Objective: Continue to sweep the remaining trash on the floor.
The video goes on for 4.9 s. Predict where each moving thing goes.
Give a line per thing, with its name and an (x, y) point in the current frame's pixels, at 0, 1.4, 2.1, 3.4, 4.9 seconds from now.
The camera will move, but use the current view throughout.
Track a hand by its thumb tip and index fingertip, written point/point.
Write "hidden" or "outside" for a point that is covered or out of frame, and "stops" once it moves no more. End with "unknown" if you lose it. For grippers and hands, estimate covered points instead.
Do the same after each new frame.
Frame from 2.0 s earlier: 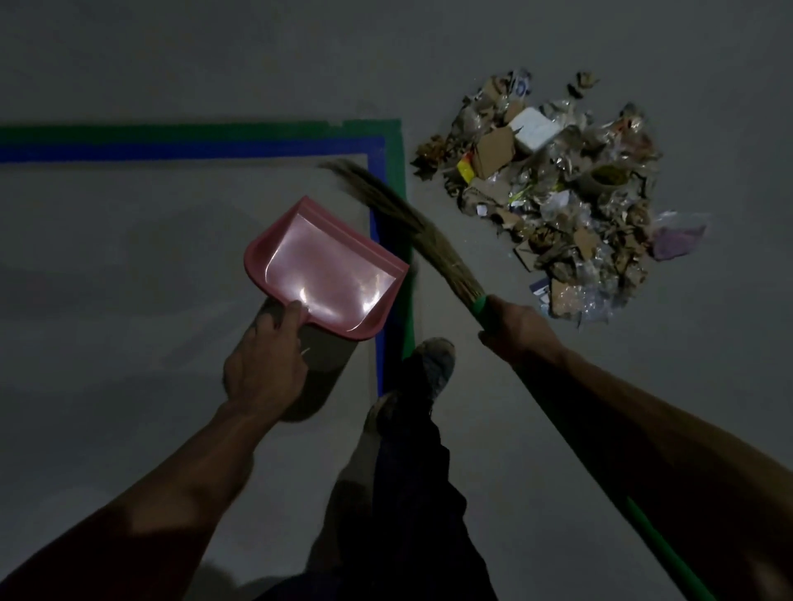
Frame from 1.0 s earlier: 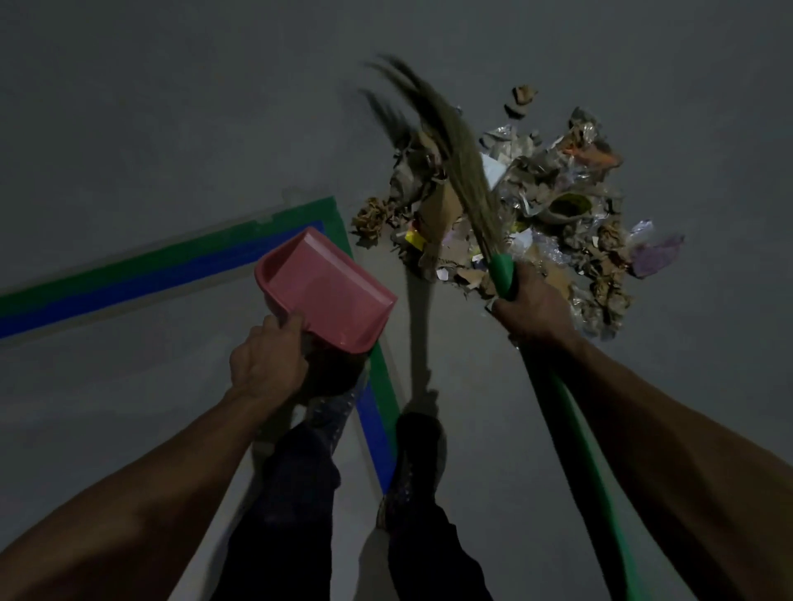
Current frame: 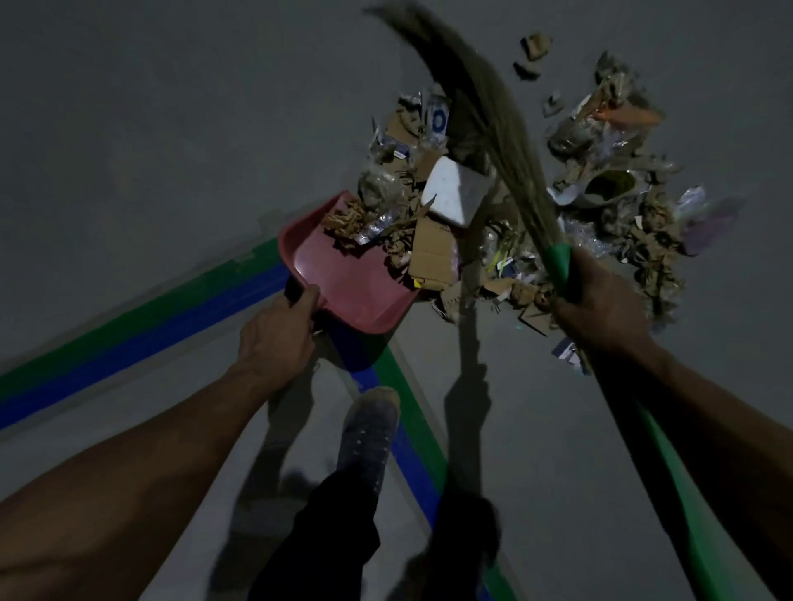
pink plastic dustpan: (347, 266) (363, 267) (369, 270) (378, 415) hidden
grass broom with green handle: (559, 260) (546, 274) (524, 293) outside hidden
pile of cardboard and plastic scraps: (533, 204) (548, 216) (571, 232) (582, 238) (582, 238)
white foam block: (454, 191) (450, 201) (424, 216) (442, 236) hidden
left hand: (308, 324)/(313, 291) (317, 299)/(332, 264) (328, 299)/(334, 258) (328, 539)/(318, 454) unknown
right hand: (558, 298)/(557, 257) (543, 300)/(543, 278) (531, 328)/(524, 296) outside/(680, 600) unknown

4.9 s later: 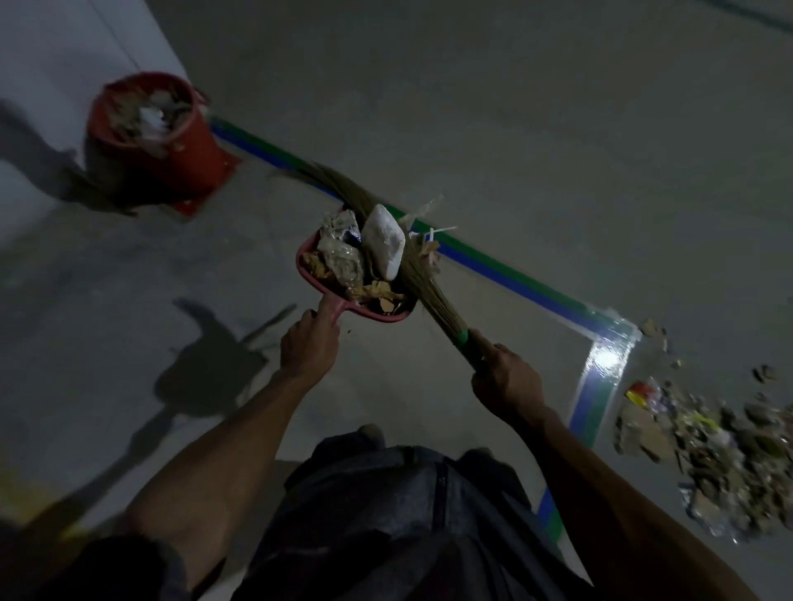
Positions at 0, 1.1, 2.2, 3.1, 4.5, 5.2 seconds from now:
pink plastic dustpan: (354, 275) (81, 93) (53, 33) (62, 31) (96, 54) (39, 41)
grass broom with green handle: (463, 338) (187, 112) (112, 61) (94, 73) (109, 97) (64, 94)
white foam block: (383, 240) (144, 99) (133, 75) hidden (169, 100) (169, 100)
thin white straw: (436, 232) (233, 109) (230, 129) (251, 180) stops
left hand: (337, 322)/(332, 288) (80, 136)/(67, 116) (31, 52)/(39, 42) (43, 37)/(46, 41) (84, 55)/(89, 59) (15, 56)/(17, 57)
right hand: (481, 369)/(473, 323) (205, 129)/(192, 100) (114, 70)/(123, 52) (82, 84)/(105, 70) (92, 99)/(113, 102) (45, 102)/(78, 95)

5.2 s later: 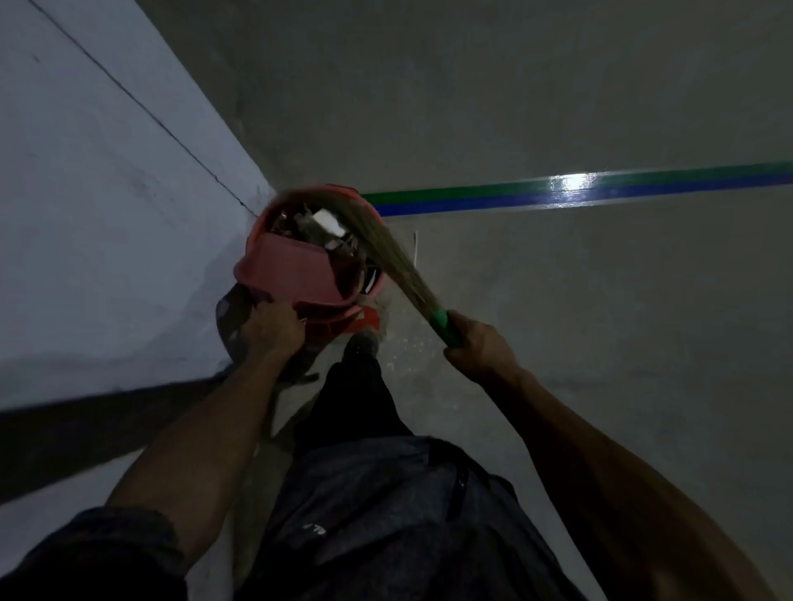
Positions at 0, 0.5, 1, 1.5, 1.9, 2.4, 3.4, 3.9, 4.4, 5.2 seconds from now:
pink plastic dustpan: (297, 273) (413, 339) (451, 301) (434, 316) (446, 306) (476, 293) (485, 288) (577, 266) (792, 228) outside
grass broom with green handle: (441, 322) (597, 393) (564, 331) (479, 319) (534, 336) (569, 312) (526, 354) (649, 373) outside outside
thin white straw: (415, 249) (415, 249) (415, 249) (415, 249) (415, 249) (415, 249) hidden hidden (715, 201) outside
left hand: (298, 316)/(281, 314) (390, 397)/(377, 371) (427, 342)/(424, 322) (423, 343)/(418, 330) (433, 335)/(427, 320) (460, 317)/(457, 304) (467, 309)/(459, 304) (554, 308)/(538, 303) (742, 283)/(717, 278) outside
right hand: (450, 350)/(447, 309) (590, 422)/(595, 390) (559, 348)/(564, 332) (477, 330)/(478, 326) (529, 345)/(530, 346) (562, 321)/(568, 309) (523, 363)/(526, 352) (647, 389)/(646, 363) outside outside

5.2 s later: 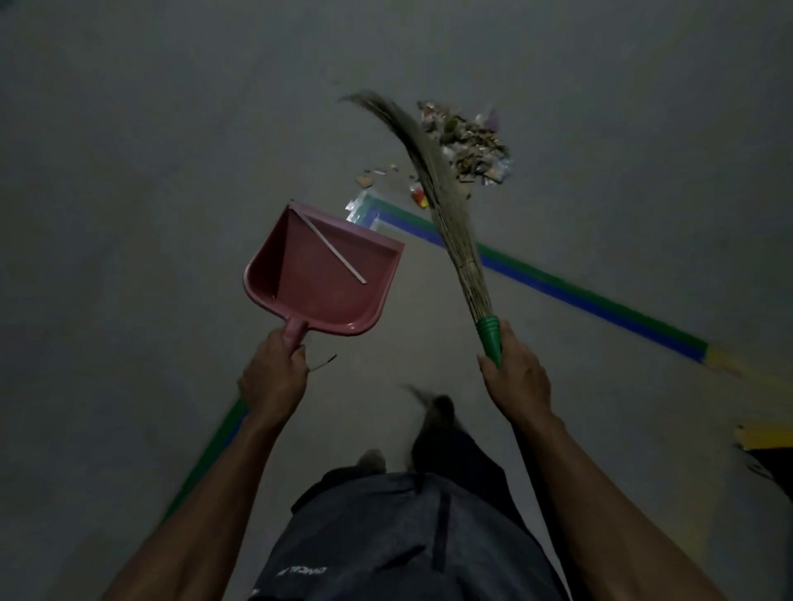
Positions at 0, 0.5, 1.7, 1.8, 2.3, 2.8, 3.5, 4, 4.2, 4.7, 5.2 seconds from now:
pink plastic dustpan: (322, 273) (413, 133) (479, 3) (481, 6) (461, 49) (390, 139) (376, 182) (390, 162) (395, 160) (394, 168) (396, 178)
grass broom with green handle: (489, 332) (565, 183) (581, 28) (580, 20) (545, 20) (462, 103) (443, 165) (465, 170) (478, 165) (482, 182) (487, 164)
thin white straw: (328, 244) (425, 102) outside outside (464, 13) (388, 107) (375, 159) (390, 140) (395, 139) (396, 147) (397, 157)
left hand: (295, 348)/(284, 346) (392, 194)/(381, 195) (472, 41)/(463, 46) (480, 44)/(471, 49) (483, 82)/(475, 88) (410, 166)/(406, 170) (392, 207)/(387, 212) (399, 189)/(394, 193) (404, 188)/(399, 192) (404, 197)/(398, 198) (404, 208)/(400, 205)
right hand: (483, 352)/(507, 316) (558, 196)/(580, 174) (582, 35)/(587, 23) (582, 27)/(582, 19) (552, 32)/(553, 21) (467, 111)/(470, 108) (445, 169)/(446, 173) (470, 175)/(468, 173) (481, 170)/(482, 171) (489, 186)/(484, 185) (492, 171)/(494, 164)

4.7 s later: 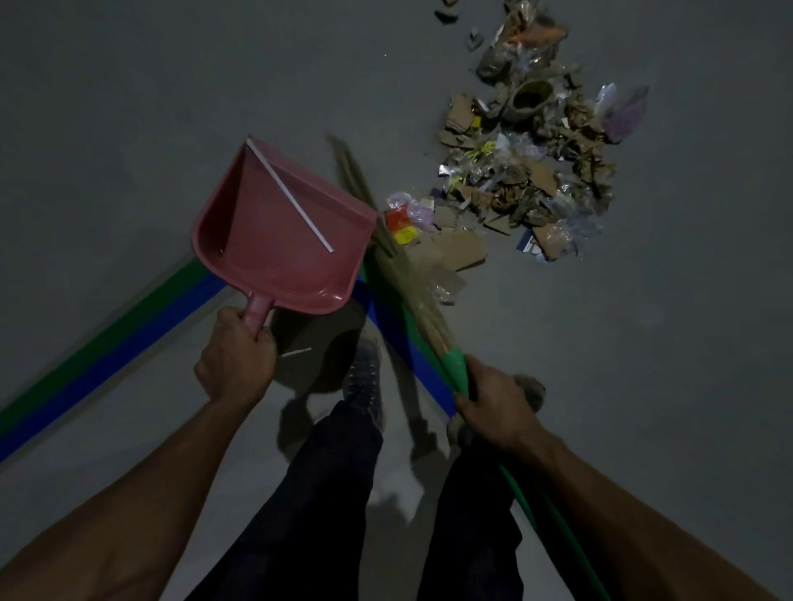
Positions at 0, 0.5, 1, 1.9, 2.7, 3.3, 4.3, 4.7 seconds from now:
pink plastic dustpan: (284, 230) (282, 253) (303, 235) (329, 236) (405, 224) (441, 188) (429, 166) (427, 171)
grass broom with green handle: (455, 366) (506, 308) (493, 408) (538, 312) (586, 212) (589, 201) (560, 185) (557, 205)
pile of cardboard and plastic scraps: (533, 155) (532, 155) (526, 164) (545, 150) (524, 151) (525, 152) (515, 147) (540, 159)
thin white straw: (290, 195) (288, 217) (307, 201) (340, 203) (417, 205) (456, 168) (431, 122) hidden
yellowish tape roll: (530, 98) (530, 98) (530, 98) (530, 98) (530, 98) (521, 102) (482, 133) (460, 151)
left hand: (259, 328)/(242, 326) (257, 346)/(241, 344) (271, 330)/(254, 327) (292, 317)/(279, 314) (363, 264)/(354, 265) (399, 226)/(392, 224) (402, 199)/(395, 197) (402, 205)/(389, 204)
right hand: (459, 395)/(459, 370) (504, 331)/(518, 322) (493, 436)/(503, 403) (532, 340)/(543, 311) (571, 230)/(592, 205) (589, 225)/(594, 200) (566, 209)/(562, 183) (560, 227)/(556, 197)

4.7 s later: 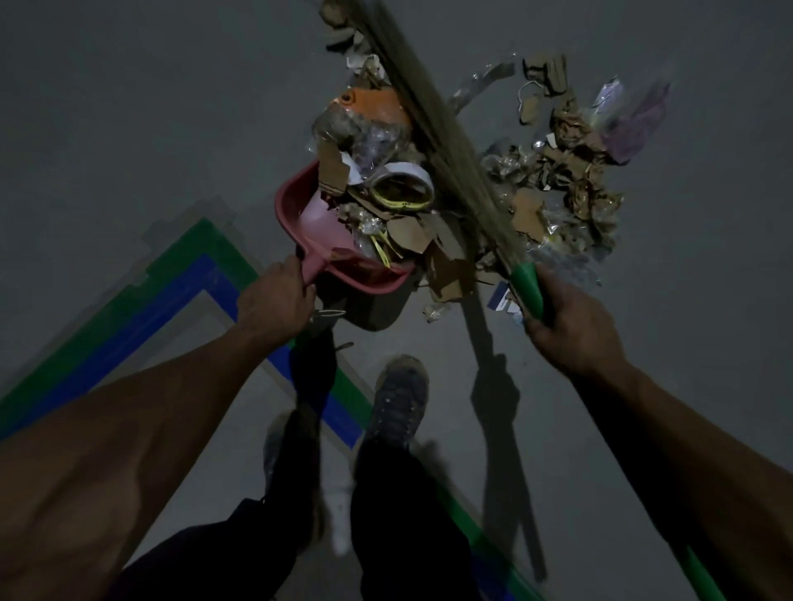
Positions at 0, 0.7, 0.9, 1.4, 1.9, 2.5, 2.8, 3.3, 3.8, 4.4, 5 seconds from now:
pink plastic dustpan: (347, 229) (344, 243) (345, 246) (310, 249) hidden hidden hidden hidden hidden hidden hidden
grass broom with green handle: (525, 283) (478, 313) (472, 330) (491, 420) hidden hidden hidden hidden hidden hidden hidden
pile of cardboard and plastic scraps: (520, 186) (533, 203) (533, 203) (533, 203) (533, 203) (533, 203) (533, 203) (533, 203) (533, 203) hidden hidden
yellowish tape roll: (401, 190) (369, 223) (373, 224) (359, 230) (13, 386) hidden hidden hidden hidden hidden outside
left hand: (311, 280)/(295, 278) (312, 285)/(290, 282) (313, 288)/(294, 289) (259, 346)/(232, 354) outside unknown
right hand: (529, 314)/(525, 270) (490, 348)/(481, 299) (472, 370)/(482, 312) (487, 475)/(516, 392) unknown

